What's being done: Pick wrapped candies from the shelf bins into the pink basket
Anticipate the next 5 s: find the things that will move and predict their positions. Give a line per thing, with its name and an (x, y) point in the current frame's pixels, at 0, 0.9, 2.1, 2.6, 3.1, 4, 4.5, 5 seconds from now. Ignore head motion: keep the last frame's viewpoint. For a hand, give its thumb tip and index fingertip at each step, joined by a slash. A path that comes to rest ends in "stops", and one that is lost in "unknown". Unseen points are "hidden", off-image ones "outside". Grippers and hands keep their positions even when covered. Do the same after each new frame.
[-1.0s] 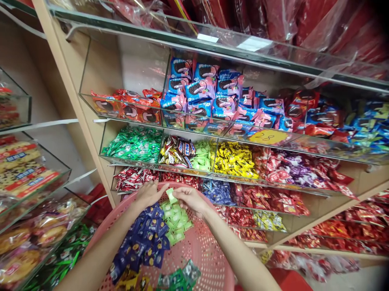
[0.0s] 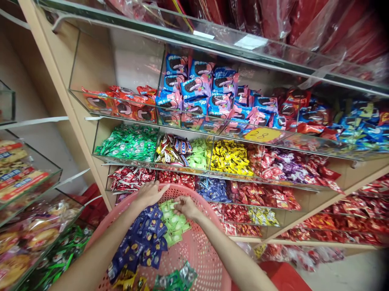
pink plastic basket: (158, 255) (156, 254) (165, 244) (161, 243) (161, 243) (160, 243) (160, 245) (159, 248)
light green wrapped candy: hidden hidden hidden hidden hidden hidden (190, 162) (172, 200)
right hand: (171, 206)/(174, 204) (167, 207)/(174, 203) (177, 179)/(178, 181) (197, 148)/(195, 150) (194, 150)/(192, 150) (196, 145)/(197, 146) (196, 160)/(193, 163) (179, 198)/(177, 200)

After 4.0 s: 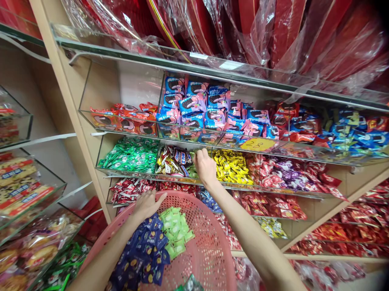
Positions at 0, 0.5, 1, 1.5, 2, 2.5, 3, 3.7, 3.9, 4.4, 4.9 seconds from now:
pink plastic basket: (162, 259) (162, 261) (160, 265) (160, 263) (161, 263) (162, 263) (166, 267) (171, 278) (167, 275) (161, 272) (164, 282)
light green wrapped candy: hidden (190, 173) (174, 212) (176, 210) (177, 208) hidden hidden hidden hidden hidden hidden
left hand: (166, 195)/(156, 193) (167, 194)/(157, 192) (165, 196)/(156, 192) (166, 195)/(156, 192) (168, 195)/(158, 193) (169, 195)/(159, 194) (175, 197)/(165, 196) (186, 199)/(177, 194) (184, 200)/(176, 197) (181, 208)/(174, 205) (187, 209)/(181, 203)
right hand: (196, 155)/(197, 157) (195, 171)/(193, 173) (181, 209)/(178, 211) (183, 206)/(181, 209) (184, 206)/(181, 211) (183, 205)/(183, 213) (193, 204)/(191, 210) (205, 209)/(203, 216) (202, 211)/(200, 218) (196, 218)/(195, 225) (209, 221)/(208, 212)

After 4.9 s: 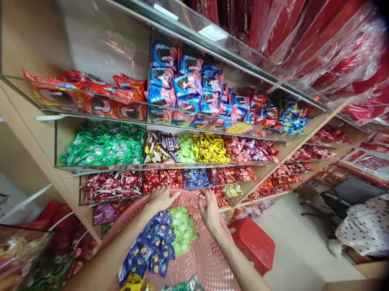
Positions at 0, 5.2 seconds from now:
left hand: (180, 193)/(170, 189) (252, 257)/(231, 239)

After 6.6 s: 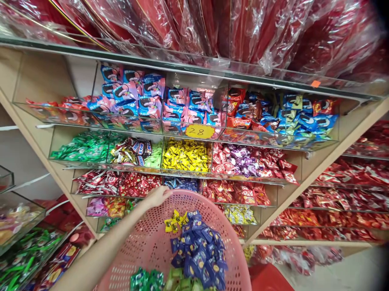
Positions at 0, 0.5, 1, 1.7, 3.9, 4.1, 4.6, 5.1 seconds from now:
pink plastic basket: (176, 259) (172, 241) (169, 237) (165, 241) (160, 240) (160, 240) (163, 244) (164, 243)
yellow wrapped candy: hidden hidden hidden (188, 158) (166, 174) (162, 182) (171, 206) (172, 208)
left hand: (172, 192)/(168, 195) (176, 184)/(173, 186) (176, 184)/(173, 187) (174, 185)/(168, 189) (173, 186)/(171, 188) (171, 187)/(170, 188) (174, 188)/(171, 189) (175, 186)/(171, 188)

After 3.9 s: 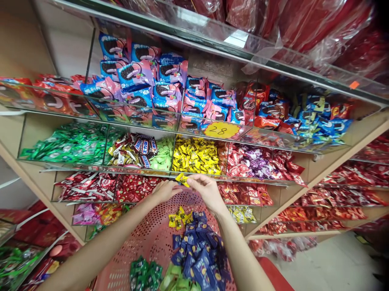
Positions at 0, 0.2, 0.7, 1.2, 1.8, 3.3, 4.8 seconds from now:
yellow wrapped candy: (182, 179) (177, 189) (179, 212) (181, 215) hidden hidden hidden
right hand: (189, 180)/(188, 180) (183, 189)/(180, 189) (182, 211)/(179, 212) (183, 214)/(184, 214) (194, 239)/(193, 233) (188, 241)/(187, 231) (184, 239)/(188, 227)

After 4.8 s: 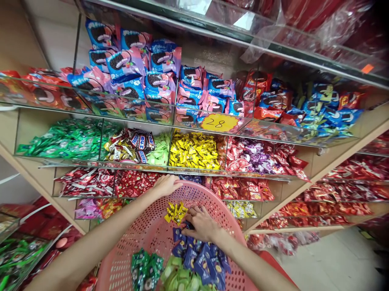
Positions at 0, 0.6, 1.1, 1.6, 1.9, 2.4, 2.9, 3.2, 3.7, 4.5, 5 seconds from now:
pink plastic basket: (174, 251) (175, 245) (174, 242) (172, 247) (173, 248) (173, 250) (175, 243) (175, 242) (176, 241) (176, 242) (175, 245)
yellow wrapped candy: hidden hidden (192, 149) (182, 171) (181, 197) (182, 204) hidden hidden hidden hidden hidden
right hand: (181, 233)/(186, 222) (196, 159)/(194, 162) (187, 149)/(192, 148) (184, 176)/(182, 168) (184, 202)/(181, 194) (183, 205)/(181, 198) (177, 203)/(178, 200) (176, 205)/(177, 203) (173, 200)/(174, 197) (188, 161)/(183, 153) (190, 159)/(184, 146)

